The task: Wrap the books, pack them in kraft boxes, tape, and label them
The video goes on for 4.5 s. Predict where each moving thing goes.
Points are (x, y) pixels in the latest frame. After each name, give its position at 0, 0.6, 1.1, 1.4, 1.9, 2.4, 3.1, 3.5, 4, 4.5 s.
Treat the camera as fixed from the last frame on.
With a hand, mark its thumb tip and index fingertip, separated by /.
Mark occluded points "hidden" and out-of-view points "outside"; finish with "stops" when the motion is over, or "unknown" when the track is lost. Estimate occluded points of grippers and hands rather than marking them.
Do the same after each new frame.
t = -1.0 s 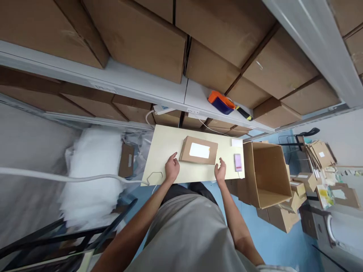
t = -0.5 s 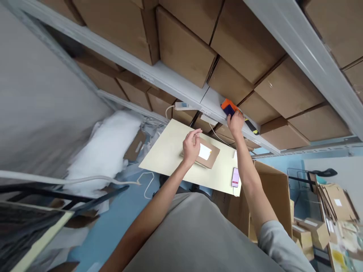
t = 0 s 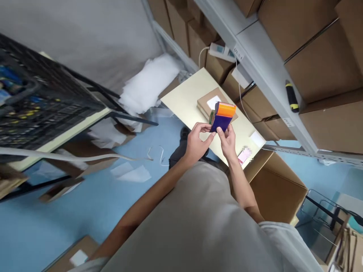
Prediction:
small kraft box: (212, 104) (212, 104) (212, 104) (212, 104) (212, 104) (212, 104) (217, 108) (224, 119) stops
orange and blue tape dispenser: (222, 117) (223, 145) (227, 150) (228, 149) (235, 152) (232, 148) (224, 152) (210, 149) (227, 158) (233, 141)
left hand: (213, 132)/(211, 128) (211, 150)/(212, 141) (221, 151)/(217, 145) (220, 148)/(217, 148) (204, 130)/(203, 132) (208, 122)/(207, 124) (220, 126)/(212, 118) (214, 129)/(209, 119) (216, 131)/(211, 121) (215, 130)/(211, 120)
right hand: (217, 128)/(219, 125) (219, 157)/(219, 150) (229, 162)/(228, 154) (228, 160)/(228, 154) (232, 157)/(235, 156) (228, 152)/(232, 150) (222, 155)/(224, 154) (212, 154)/(213, 151) (228, 163)/(229, 162) (235, 147)/(235, 145)

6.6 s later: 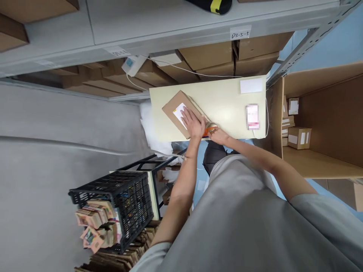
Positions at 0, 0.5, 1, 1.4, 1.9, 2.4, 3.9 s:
small kraft box: (184, 114) (186, 113) (189, 112) (183, 114) (183, 114) (185, 115) (195, 112)
orange and blue tape dispenser: (210, 130) (233, 124) (221, 119) (208, 92) outside outside outside
left hand: (201, 116)/(191, 108) (206, 122)/(194, 111) (208, 124)/(198, 111) (200, 115)/(191, 101) (127, 39)/outside (182, 118)/(179, 105) (170, 109)/(174, 110)
right hand: (213, 134)/(209, 134) (238, 127)/(232, 124) (219, 123)/(223, 121) (205, 92)/(216, 95) outside (193, 83)/(202, 74) (218, 117)/(219, 112)

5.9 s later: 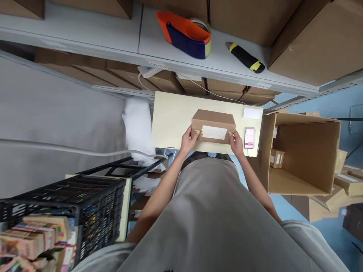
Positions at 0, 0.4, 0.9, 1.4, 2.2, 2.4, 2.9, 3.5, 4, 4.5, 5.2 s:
white adhesive label: (252, 113) (252, 113) (252, 113) (252, 113) (252, 113) (251, 111) (255, 110) (243, 107) (244, 109) (245, 111) (230, 131)
right hand: (230, 133)/(228, 128) (237, 127)/(235, 124) (231, 133)/(232, 128) (241, 131)/(240, 128) (256, 114)/(254, 115) (256, 115)/(253, 116) (259, 114)/(256, 116) (242, 114)/(241, 106) (242, 115)/(240, 107) (243, 111)/(242, 108) (233, 133)/(234, 140)

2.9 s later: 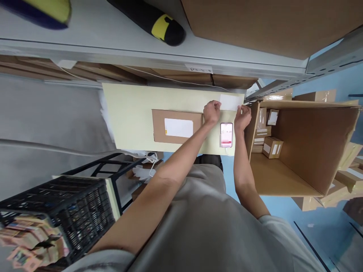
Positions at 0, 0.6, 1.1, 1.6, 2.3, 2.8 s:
white adhesive label: (229, 103) (209, 100) (208, 103) (195, 113) outside hidden
left hand: (218, 103)/(221, 105) (200, 92)/(199, 93) (199, 96)/(201, 100) (191, 100)/(190, 108) (77, 195)/(116, 177) outside/(27, 192)
right hand: (241, 106)/(238, 107) (218, 105)/(218, 94) (219, 107)/(218, 95) (217, 102)/(219, 96) (111, 185)/(148, 176) outside/(51, 189)

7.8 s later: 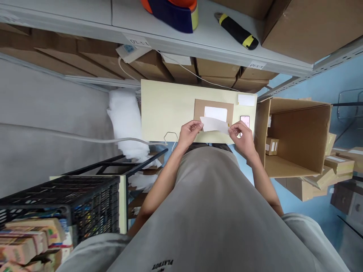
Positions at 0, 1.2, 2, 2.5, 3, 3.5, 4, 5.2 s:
white adhesive label: (214, 125) (215, 115) stops
left hand: (204, 124)/(201, 126) (204, 113)/(204, 115) (204, 114)/(204, 116) (209, 118)/(205, 116) (209, 111)/(203, 115) (224, 121)/(223, 110) (212, 118)/(210, 108) (189, 120)/(183, 120)
right hand: (228, 130)/(230, 133) (225, 114)/(227, 117) (224, 114)/(226, 118) (223, 118)/(226, 118) (223, 109)/(226, 117) (216, 116)/(216, 106) (219, 117)/(222, 107) (225, 131)/(229, 122)

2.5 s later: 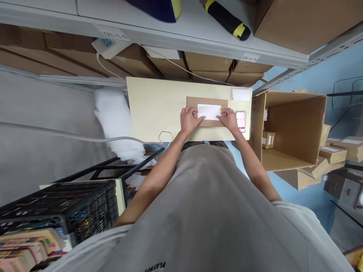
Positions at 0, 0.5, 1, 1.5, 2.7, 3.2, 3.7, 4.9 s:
small kraft box: (207, 112) (207, 112) (207, 112) (207, 112) (207, 113) (213, 125) (216, 137) (273, 134)
left hand: (203, 116)/(198, 114) (202, 109)/(197, 113) (218, 119)/(217, 107) (206, 116)/(203, 105) (182, 119)/(176, 119) (194, 123)/(190, 119) (199, 133)/(196, 124) (272, 133)/(274, 127)
right hand: (217, 115)/(220, 115) (217, 106)/(221, 114) (210, 114)/(210, 103) (213, 114)/(216, 104) (220, 129)/(224, 119) (231, 127)/(228, 127) (234, 146)/(233, 140) (270, 143)/(266, 142)

